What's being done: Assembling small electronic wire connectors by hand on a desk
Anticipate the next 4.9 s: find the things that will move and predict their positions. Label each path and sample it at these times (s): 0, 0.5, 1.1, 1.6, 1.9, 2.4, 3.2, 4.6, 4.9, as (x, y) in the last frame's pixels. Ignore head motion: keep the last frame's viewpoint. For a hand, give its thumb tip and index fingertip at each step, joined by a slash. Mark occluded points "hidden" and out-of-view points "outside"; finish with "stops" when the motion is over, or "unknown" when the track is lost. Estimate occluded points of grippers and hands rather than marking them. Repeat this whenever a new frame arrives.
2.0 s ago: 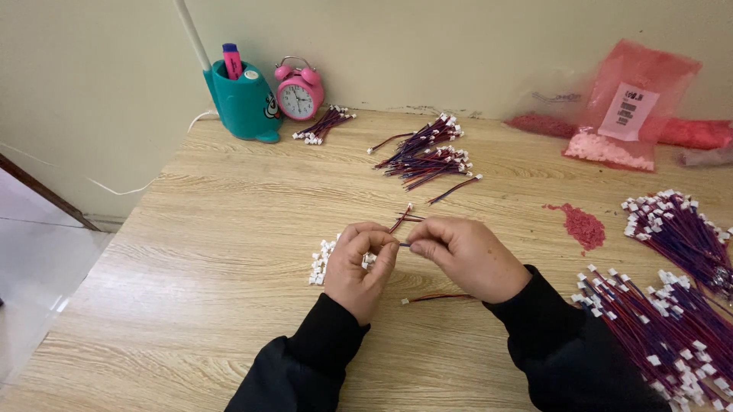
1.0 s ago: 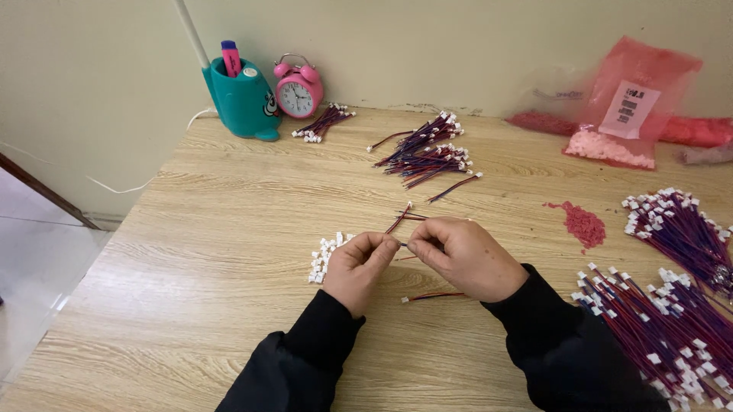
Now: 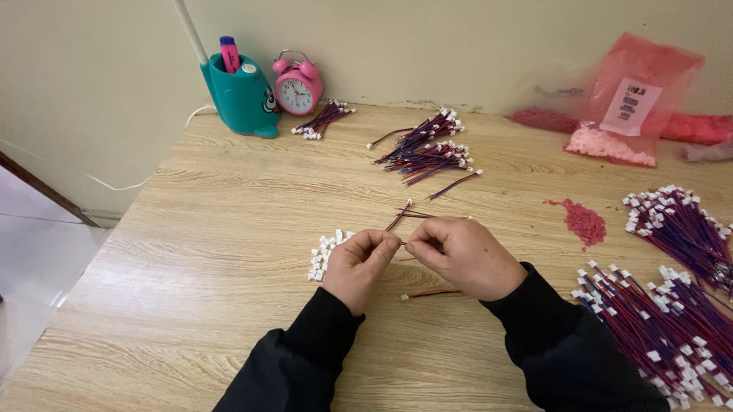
left hand: (394, 240)/(396, 241) (373, 247)/(373, 237) (389, 242)/(387, 234) (387, 244)/(397, 238) (388, 243)/(399, 240) (390, 245)/(400, 241) (394, 249)/(399, 241) (388, 247)/(393, 241) (388, 248)/(394, 242)

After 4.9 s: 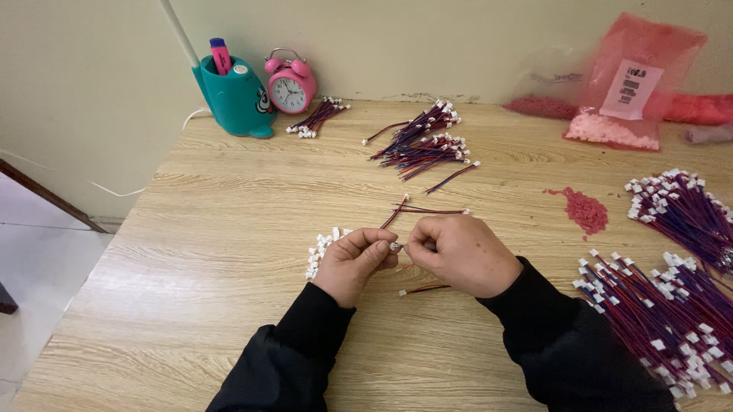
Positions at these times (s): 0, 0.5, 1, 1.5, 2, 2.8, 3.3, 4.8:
red and blue wire pair with white plug: (404, 247) (403, 248) (400, 246) (398, 248) (393, 251) (381, 242) (382, 241) (418, 277)
left hand: (385, 245)/(391, 238) (390, 245)/(393, 239) (389, 243)/(390, 231) (393, 242)/(396, 239) (393, 242)/(396, 241) (379, 235)/(379, 227) (380, 235)/(380, 227) (404, 263)/(408, 257)
right hand: (410, 247)/(417, 251) (408, 252)/(418, 254) (405, 249)/(415, 251) (407, 246)/(413, 247) (402, 246)/(406, 249) (399, 247)/(406, 248) (403, 242)/(410, 247) (462, 212)/(464, 207)

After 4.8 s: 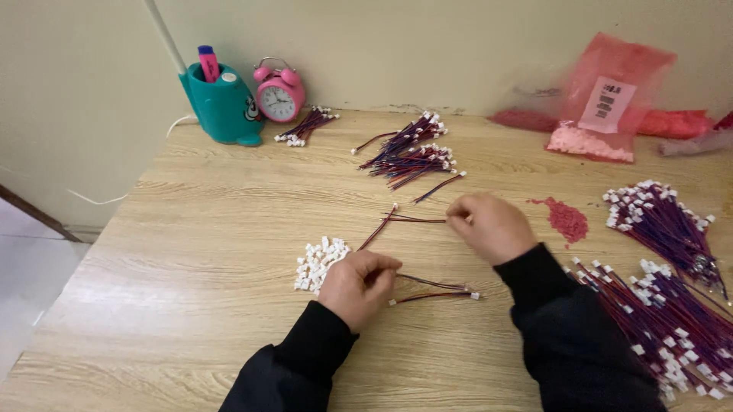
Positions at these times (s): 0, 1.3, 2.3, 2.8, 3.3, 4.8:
red and blue wire pair with white plug: (378, 229) (395, 234) (391, 255) (394, 244) (389, 247) (391, 241)
left hand: (394, 272)/(397, 266) (373, 247)/(372, 226) (383, 258)/(386, 259) (366, 239)/(374, 238) (376, 245)/(377, 245) (315, 183)/(315, 185)
right hand: (450, 221)/(452, 215) (414, 220)/(404, 216) (394, 253)/(390, 253) (406, 241)/(404, 247) (398, 245)/(397, 251) (395, 242)/(399, 252)

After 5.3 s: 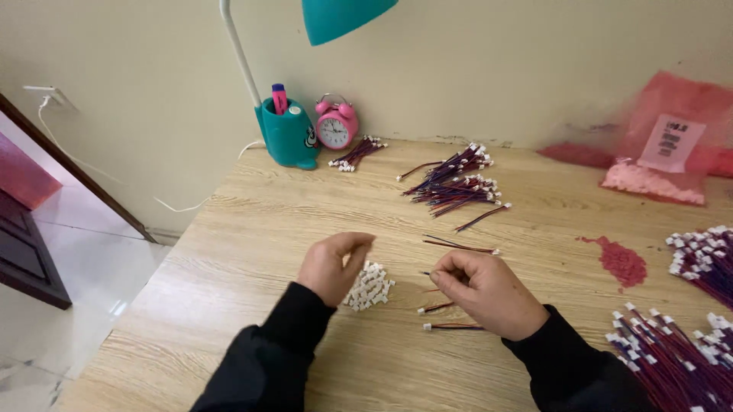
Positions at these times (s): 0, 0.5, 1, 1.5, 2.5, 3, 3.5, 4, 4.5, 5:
red and blue wire pair with white plug: (431, 276) (439, 279) (435, 284) (437, 286) (436, 287) (436, 290) (428, 291) (427, 286) stops
small white connector housing: hidden (419, 273) (425, 281) (426, 285) (426, 285) (427, 289) (425, 288) (421, 281) stops
left hand: (367, 247)/(373, 240) (414, 273)/(422, 268) (417, 280)/(425, 275) (419, 280)/(427, 277) (419, 281)/(427, 278) (422, 284)/(427, 280) (423, 283)/(428, 281) (414, 276)/(420, 272) (412, 277)/(414, 266) (411, 277)/(412, 264)
right hand: (434, 274)/(441, 288) (445, 280)/(446, 286) (442, 285)/(447, 291) (443, 286)/(450, 291) (442, 288)/(450, 293) (442, 293)/(449, 295) (434, 290)/(438, 291) (434, 292)/(437, 292) (435, 286)/(451, 292) (437, 286)/(450, 292)

